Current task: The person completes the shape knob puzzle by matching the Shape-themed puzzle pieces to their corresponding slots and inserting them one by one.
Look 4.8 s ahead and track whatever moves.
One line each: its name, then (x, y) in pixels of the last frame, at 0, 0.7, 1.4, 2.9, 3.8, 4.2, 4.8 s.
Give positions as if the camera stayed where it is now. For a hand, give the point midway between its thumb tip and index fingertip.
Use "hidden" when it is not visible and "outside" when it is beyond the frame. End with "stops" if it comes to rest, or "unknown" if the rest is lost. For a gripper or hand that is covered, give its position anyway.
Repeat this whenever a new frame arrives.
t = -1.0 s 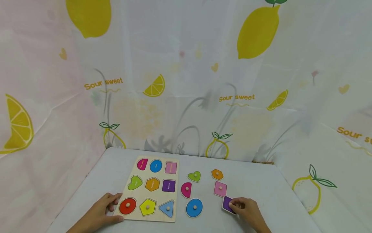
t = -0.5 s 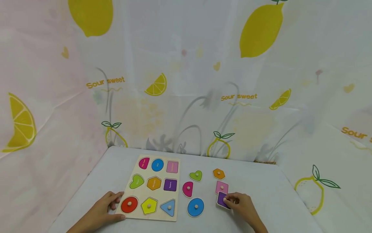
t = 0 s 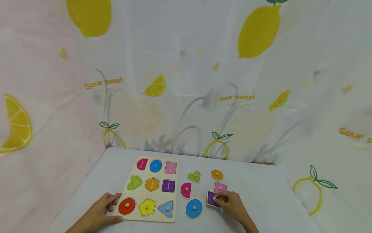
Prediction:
purple square puzzle piece: (214, 199) (208, 196) (198, 194) (183, 185) (171, 185) stops
right hand: (211, 202) (204, 196) (196, 195) (179, 186) (168, 186) (166, 186) (164, 186)

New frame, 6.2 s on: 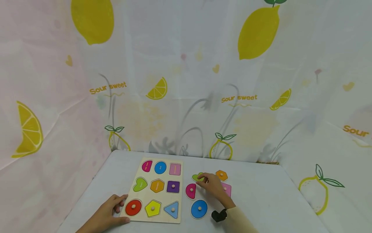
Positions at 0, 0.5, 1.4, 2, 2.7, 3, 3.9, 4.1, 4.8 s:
orange hexagon puzzle piece: (221, 175) (221, 175) (221, 175) (221, 175) (223, 176) (222, 177) (213, 180) (210, 180) (202, 182)
right hand: (194, 182) (206, 178) (219, 176) (219, 176) (220, 176) (219, 177) (211, 181) (207, 182) (199, 182)

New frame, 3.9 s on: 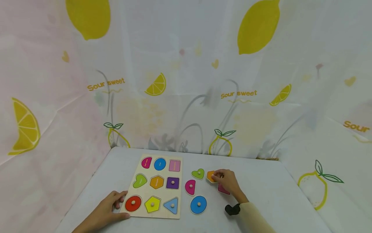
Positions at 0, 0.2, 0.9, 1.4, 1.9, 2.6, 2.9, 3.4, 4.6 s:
orange hexagon puzzle piece: (213, 177) (209, 177) (202, 178) (195, 179) (189, 179) (179, 177) (174, 178) (168, 179) (157, 182)
right hand: (210, 177) (207, 178) (198, 179) (191, 179) (186, 179) (177, 178) (171, 178) (164, 179) (153, 182)

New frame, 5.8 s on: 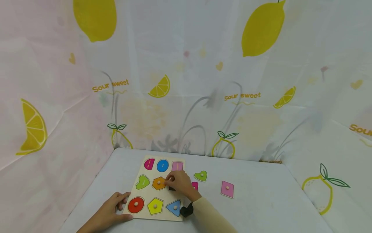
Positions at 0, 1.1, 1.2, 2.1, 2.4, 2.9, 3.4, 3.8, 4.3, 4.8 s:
green heart puzzle piece: (201, 176) hidden hidden (201, 176) (200, 176) (200, 176) (199, 174) (195, 174) (189, 175) (182, 173)
right hand: (161, 183) (187, 176) (189, 176) (198, 176) (198, 176) (199, 176) (197, 175) (193, 175) (187, 176) (180, 174)

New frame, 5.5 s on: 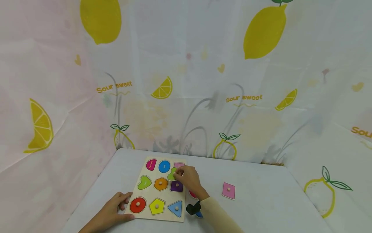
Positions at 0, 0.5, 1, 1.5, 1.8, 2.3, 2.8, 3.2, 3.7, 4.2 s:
green heart puzzle piece: (173, 174) (164, 178) (156, 179) (150, 181) (148, 181) (146, 181) stops
right hand: (171, 176) (161, 178) (153, 180) (148, 181) (146, 182) (144, 181) (141, 181) (141, 182) (142, 182) (164, 182)

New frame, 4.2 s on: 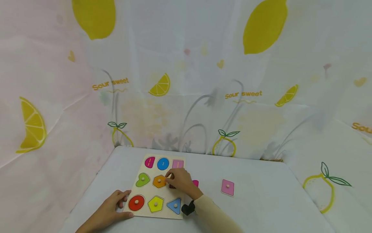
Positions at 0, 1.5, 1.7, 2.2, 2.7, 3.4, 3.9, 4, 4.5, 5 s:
light pink rectangle puzzle piece: (228, 187) (227, 187) (228, 187) (228, 187) (228, 187) (224, 186) (221, 186) (220, 185) (216, 183) (212, 180)
right hand: (162, 180) (221, 188) (224, 188) (226, 188) (225, 188) (223, 186) (218, 185) (218, 184) (213, 182) (208, 180)

